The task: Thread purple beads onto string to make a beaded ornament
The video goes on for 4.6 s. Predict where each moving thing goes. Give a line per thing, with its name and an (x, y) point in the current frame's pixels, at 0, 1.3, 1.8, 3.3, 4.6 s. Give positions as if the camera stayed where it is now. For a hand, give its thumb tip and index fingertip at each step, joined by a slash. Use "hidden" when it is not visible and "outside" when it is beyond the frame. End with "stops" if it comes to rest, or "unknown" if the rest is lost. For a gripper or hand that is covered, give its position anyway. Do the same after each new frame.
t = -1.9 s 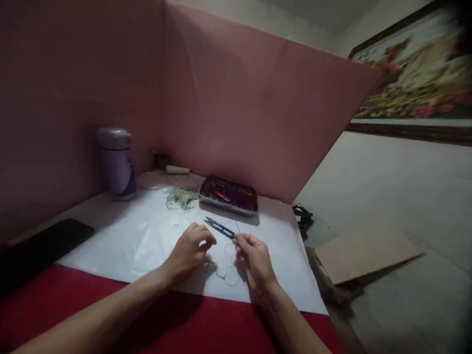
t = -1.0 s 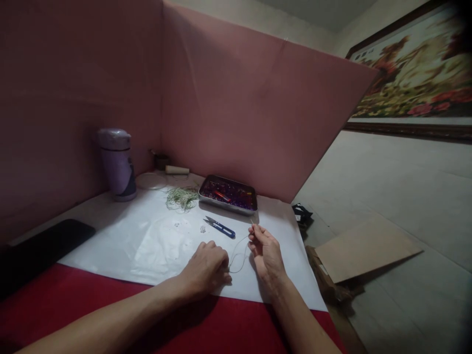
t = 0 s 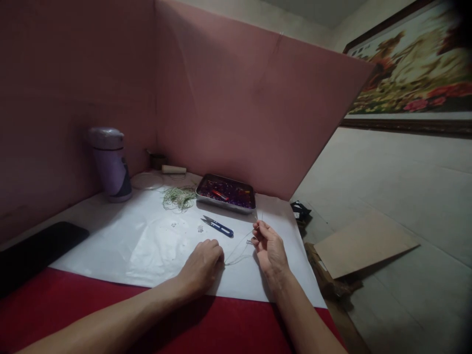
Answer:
thin pale green string: (240, 252) (240, 254) (238, 255) (237, 259) (227, 237)
left hand: (216, 260)/(221, 266) (211, 264)/(216, 271) (211, 266)/(215, 273) (218, 251)/(219, 257) (216, 236)/(216, 237)
right hand: (258, 223)/(260, 223) (262, 221)/(266, 218) (259, 222)/(264, 215) (235, 233)/(236, 240) (230, 235)/(230, 242)

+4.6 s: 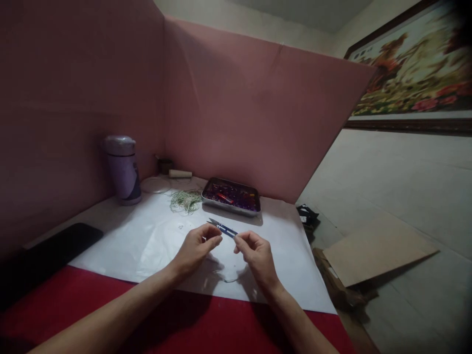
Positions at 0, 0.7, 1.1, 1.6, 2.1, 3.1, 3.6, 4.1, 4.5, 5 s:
thin pale green string: (232, 239) (226, 241) (227, 242) (230, 246) (230, 249) stops
left hand: (222, 238)/(222, 239) (213, 227)/(214, 232) (206, 234)/(213, 233) (220, 238)/(221, 232) (221, 241)/(223, 233) (221, 245)/(221, 229) (223, 245)/(223, 230) (222, 244)/(227, 233) (222, 243)/(221, 230) (222, 244)/(223, 233)
right hand: (235, 237)/(235, 244) (231, 244)/(230, 254) (231, 244)/(232, 253) (233, 248)/(233, 257) (234, 255)/(232, 262) (235, 259)/(233, 264) stops

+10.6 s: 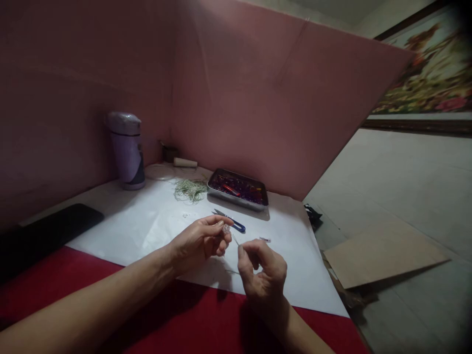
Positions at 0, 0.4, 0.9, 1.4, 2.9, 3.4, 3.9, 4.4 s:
thin pale green string: (237, 245) (238, 245) (237, 245) (236, 245) (234, 244) (234, 249) (233, 256) (234, 250)
large clear bead: (226, 229) (227, 230) (226, 231) (228, 232) (231, 238) (234, 239) (233, 239) (231, 233)
left hand: (227, 226)/(232, 224) (230, 227)/(234, 227) (229, 229)/(233, 226) (229, 227)/(234, 227) (234, 235)/(235, 233) (236, 244)/(234, 234) (234, 237)/(233, 231) (231, 232)/(229, 225)
right hand: (244, 252)/(242, 259) (244, 253)/(242, 261) (243, 254)/(242, 260) (243, 253)/(240, 261) (238, 248)/(235, 249) (236, 246)/(235, 237) (235, 245)/(236, 233) (237, 244)/(236, 244)

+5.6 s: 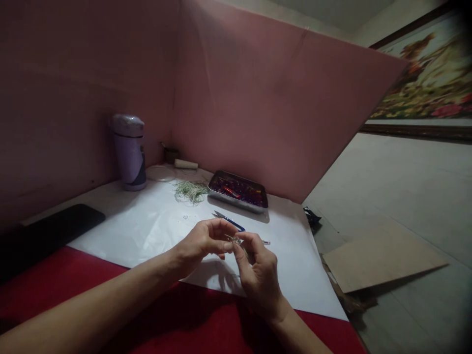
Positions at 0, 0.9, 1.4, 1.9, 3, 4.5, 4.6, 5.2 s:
thin pale green string: (233, 239) (237, 238) (237, 238) (239, 239) (234, 245) (250, 239) (248, 240) (232, 253)
large clear bead: (237, 241) (242, 237) (241, 238) (243, 237) (224, 251) hidden hidden (225, 261)
left hand: (237, 248)/(237, 234) (239, 237)/(233, 240) (237, 238)/(235, 240) (237, 240)/(235, 231) (233, 228)/(235, 236) (228, 250)/(235, 249) (225, 251)/(234, 250) (236, 237)/(234, 243)
right hand: (237, 247)/(237, 238) (240, 241)/(241, 238) (240, 242)/(241, 238) (241, 240)/(243, 238) (239, 240)/(239, 248) (276, 219)/(277, 222) (272, 219)/(273, 222) (234, 245)/(235, 255)

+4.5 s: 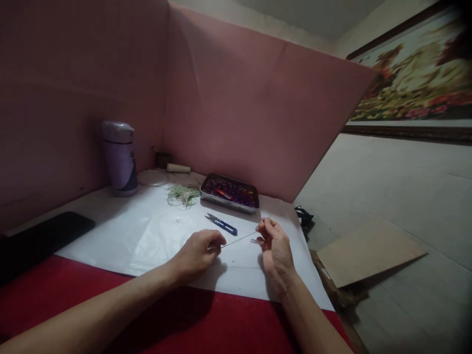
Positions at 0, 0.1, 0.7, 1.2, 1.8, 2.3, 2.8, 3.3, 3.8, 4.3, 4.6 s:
thin pale green string: (240, 239) (238, 240) (222, 253) (223, 255) (231, 258) (235, 257) (236, 254) (230, 257) (221, 253) (221, 253) (215, 248)
large clear bead: hidden hidden (216, 261) (216, 261) (216, 261) (216, 259) (216, 256) (219, 244) (220, 245) hidden hidden
left hand: (219, 250)/(226, 249) (216, 252)/(225, 251) (226, 238)/(224, 243) (223, 230)/(220, 241) (217, 247)/(219, 249) (222, 257)/(218, 257) (216, 259)/(217, 258) (226, 243)/(223, 246) (225, 244)/(218, 252) (222, 236)/(217, 245) (206, 236)/(207, 243)
right hand: (264, 219)/(266, 221) (261, 218)/(262, 222) (224, 245)/(225, 255) (226, 243)/(227, 249) (236, 233)/(237, 239) (246, 227)/(246, 232) (254, 222)/(254, 226) (237, 234)/(236, 227) (221, 250)/(218, 249) (220, 248)/(218, 252) (228, 235)/(222, 246)

